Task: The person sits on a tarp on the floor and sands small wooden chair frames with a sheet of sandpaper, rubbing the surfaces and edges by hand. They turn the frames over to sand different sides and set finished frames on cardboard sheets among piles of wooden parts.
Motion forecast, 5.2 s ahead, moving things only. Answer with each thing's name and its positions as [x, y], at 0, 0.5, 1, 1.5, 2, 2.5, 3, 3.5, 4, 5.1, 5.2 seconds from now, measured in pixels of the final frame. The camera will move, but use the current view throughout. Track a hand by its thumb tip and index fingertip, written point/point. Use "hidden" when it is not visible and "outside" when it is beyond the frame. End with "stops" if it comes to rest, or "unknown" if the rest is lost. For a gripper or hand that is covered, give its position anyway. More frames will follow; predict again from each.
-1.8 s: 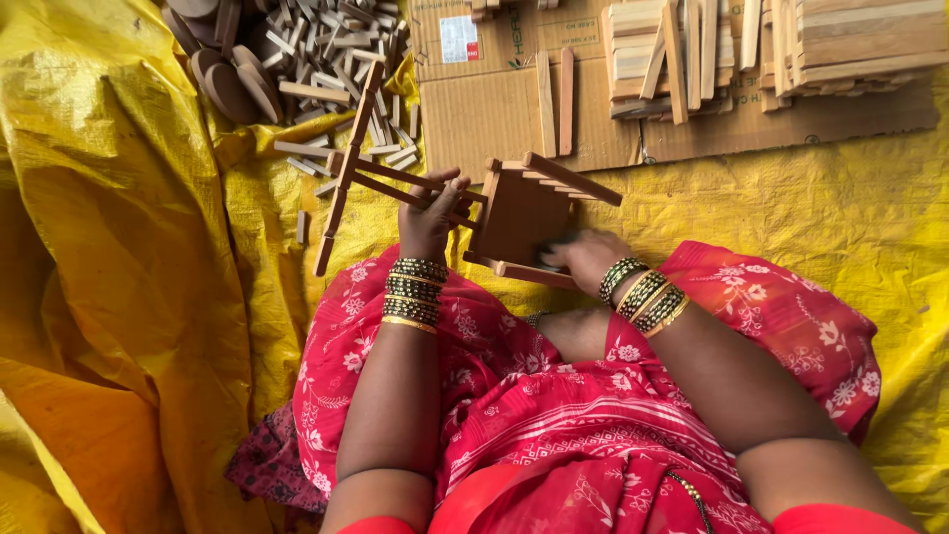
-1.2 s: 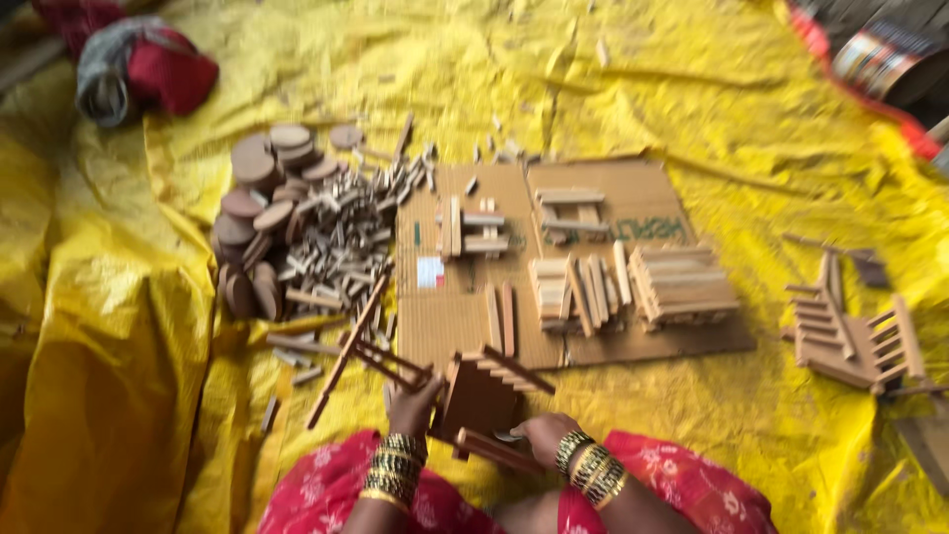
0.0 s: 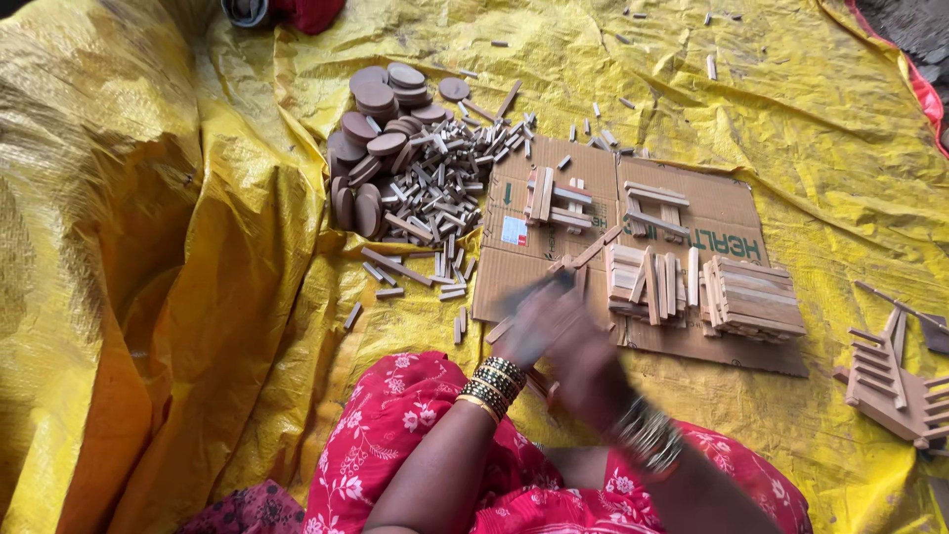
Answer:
wooden frame with slatted sides and T-shaped shaft: [564, 282] [558, 317] [564, 309] [529, 298] [555, 324] [549, 318] [558, 310] [559, 323] [550, 318] [552, 297] [548, 313]
gray sandpaper sheet: [531, 300] [588, 266] [617, 252] [562, 286] [642, 273] [511, 375] [585, 311] [654, 274] [519, 353] [524, 333] [498, 365]
left hand: [554, 317]/[560, 286] [556, 313]/[563, 282] [557, 312]/[559, 300] [550, 311]/[554, 297] [553, 325]/[553, 313] [539, 310]/[548, 301] [553, 318]/[556, 306] [553, 325]/[558, 310] [542, 327]/[544, 302] [553, 312]/[549, 293] [550, 313]/[548, 287]
right hand: [550, 335]/[534, 309] [594, 294]/[580, 274] [600, 297]/[585, 268] [584, 315]/[578, 294] [640, 290]/[637, 291] [536, 377]/[528, 357] [582, 325]/[591, 296] [652, 304]/[656, 293] [553, 361]/[552, 337] [544, 345]/[545, 324] [525, 377]/[527, 347]

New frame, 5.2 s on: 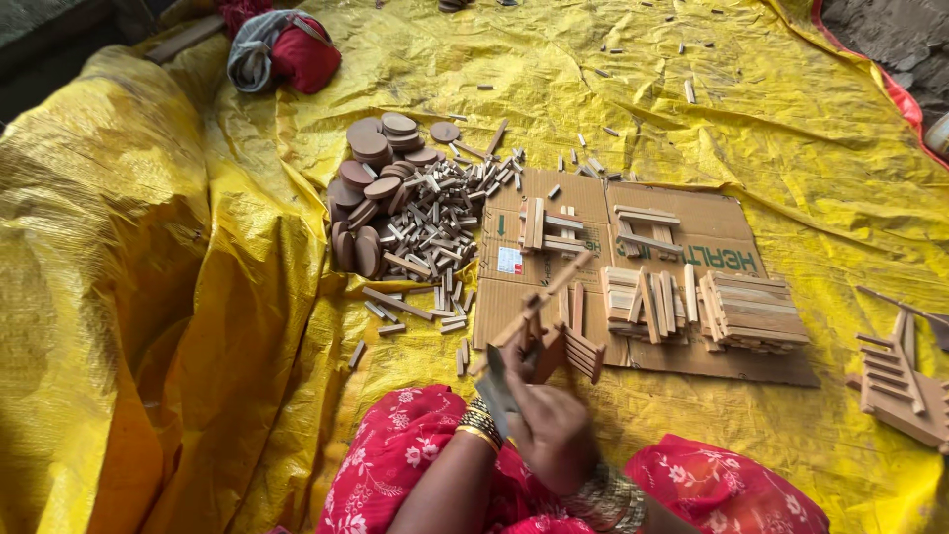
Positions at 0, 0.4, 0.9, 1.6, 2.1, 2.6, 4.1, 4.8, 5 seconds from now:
gray sandpaper sheet: [498, 393] [582, 303] [604, 303] [574, 291] [595, 335] [527, 375] [563, 378] [544, 366] [570, 344]
left hand: [551, 338]/[547, 312] [554, 345]/[552, 311] [551, 344]/[547, 332] [551, 346]/[552, 319] [541, 347]/[539, 307] [515, 320]/[520, 293] [532, 326]/[535, 305] [540, 332]/[541, 306] [539, 330]/[541, 303]
right hand: [526, 403]/[526, 372] [594, 313]/[600, 288] [618, 308]/[620, 290] [587, 327]/[592, 292] [603, 356]/[602, 330] [548, 373]/[530, 355] [560, 386]/[546, 387] [547, 372]/[541, 366] [575, 349]/[565, 350]

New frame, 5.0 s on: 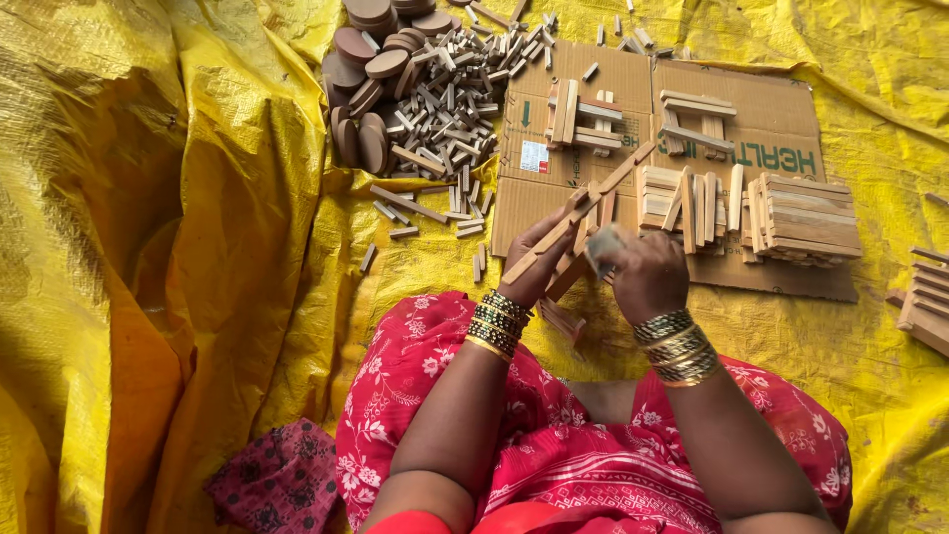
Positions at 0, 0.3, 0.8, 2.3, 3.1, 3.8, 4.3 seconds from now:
wooden frame with slatted sides and T-shaped shaft: [571, 255] [579, 263] [588, 250] [586, 277] [630, 307] [615, 259] [595, 267]
gray sandpaper sheet: [603, 248] [602, 253] [599, 263] [697, 293] [670, 317] [650, 282] [670, 288]
left hand: [573, 232]/[576, 202] [583, 241]/[593, 223] [586, 239]/[600, 222] [514, 210]/[541, 208] [653, 339]/[640, 279] [624, 262]/[619, 238] [583, 231]/[587, 215]
right hand: [608, 253]/[597, 254] [590, 258]/[596, 255] [580, 287]/[585, 270] [721, 281]/[724, 268] [689, 292]/[686, 284] [652, 274]/[652, 260] [682, 275]/[703, 255]

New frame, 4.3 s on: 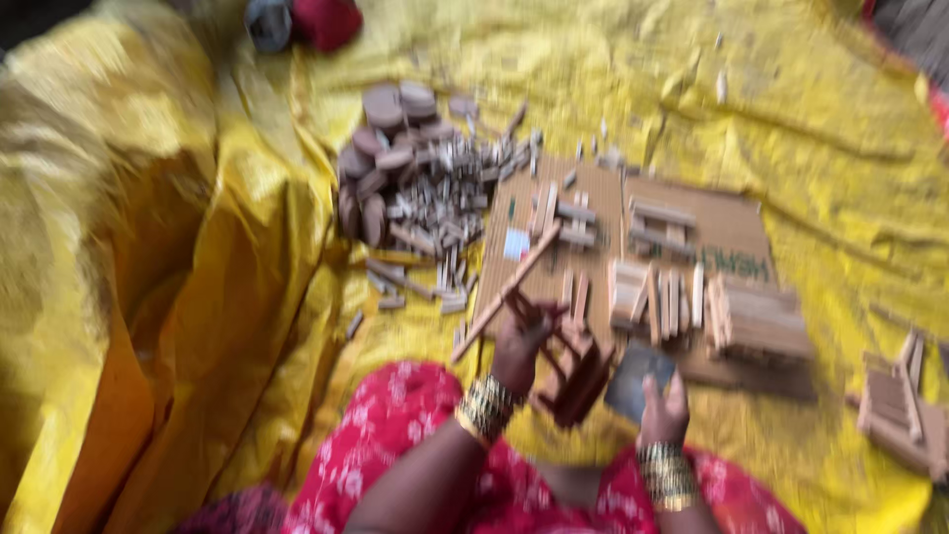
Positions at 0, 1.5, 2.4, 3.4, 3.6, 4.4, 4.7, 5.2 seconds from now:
wooden frame with slatted sides and T-shaped shaft: [560, 356] [538, 364] [539, 373] [502, 365] [505, 363] [510, 351] stops
gray sandpaper sheet: [638, 383] [570, 429] [584, 465] [591, 386] [567, 357] [534, 368] [567, 378] [562, 411]
left hand: [549, 319]/[554, 304] [494, 323]/[514, 340] [486, 322]/[504, 351] [449, 316]/[461, 316] [466, 321]/[475, 327] [482, 313]/[486, 318] stops
right hand: [648, 370]/[670, 352] [581, 436]/[574, 429] [591, 433]/[589, 389] [598, 382]/[597, 380] [581, 377]/[575, 350] [557, 389]/[538, 365] [578, 379]/[569, 363] [559, 398]/[558, 359]

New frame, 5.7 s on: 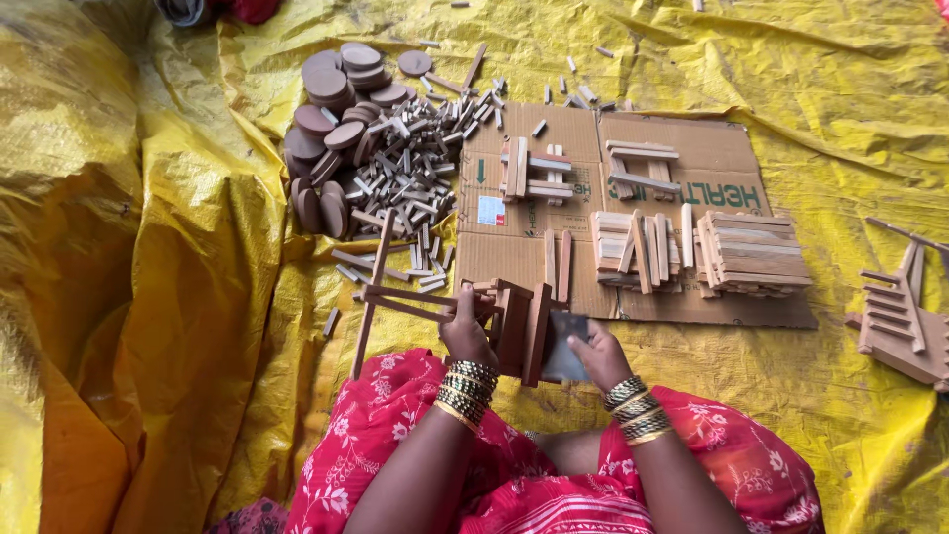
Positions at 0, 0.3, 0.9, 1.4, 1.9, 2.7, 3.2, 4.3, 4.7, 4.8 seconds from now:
gray sandpaper sheet: [566, 346] [577, 377] [565, 376] [570, 336] [554, 388] [580, 348] [573, 345] [569, 383] [582, 339] [565, 389]
left hand: [465, 285]/[474, 289] [461, 286]/[470, 291] [465, 287]/[474, 294] [472, 287]/[483, 295] [468, 289]/[476, 292] [490, 274]/[499, 280] [472, 267]/[481, 275] [471, 277]/[483, 286] stops
right hand: [560, 334]/[555, 322] [579, 362]/[572, 365] [589, 382]/[561, 371] [595, 348]/[570, 327] [578, 407]/[561, 382] [596, 370]/[577, 348] [602, 355]/[592, 349] [577, 396]/[566, 407] [583, 354]/[572, 365] [580, 386]/[565, 399]

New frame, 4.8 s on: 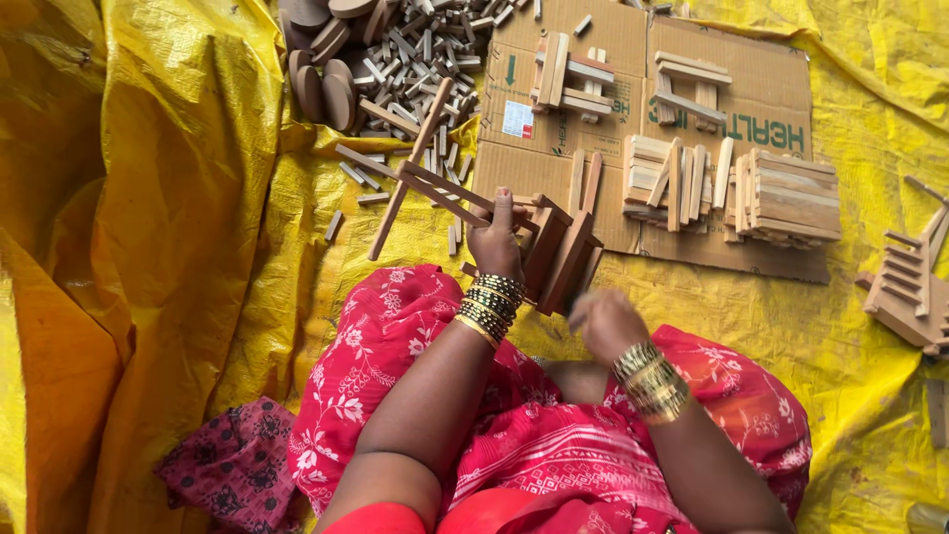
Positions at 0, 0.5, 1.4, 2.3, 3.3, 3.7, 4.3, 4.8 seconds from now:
wooden frame with slatted sides and T-shaped shaft: [537, 245] [533, 247] [540, 240] [577, 263] [603, 270] [609, 273] [560, 242] [561, 240]
gray sandpaper sheet: [578, 314] [580, 243] [553, 324] [648, 284] [699, 313] [696, 308] [671, 310] [665, 299]
left hand: [502, 187]/[512, 199] [504, 189]/[510, 197] [515, 178]/[525, 190] [596, 267]/[586, 246] [634, 255]/[598, 233] [607, 302]/[572, 224] [550, 265]/[513, 247] [571, 256]/[562, 248]
right hand: [594, 313]/[577, 324] [589, 260]/[569, 260] [574, 334]/[556, 327] [667, 265]/[669, 257] [723, 289]/[725, 280] [715, 287]/[718, 280] [688, 285]/[692, 277] [675, 282]/[682, 266]

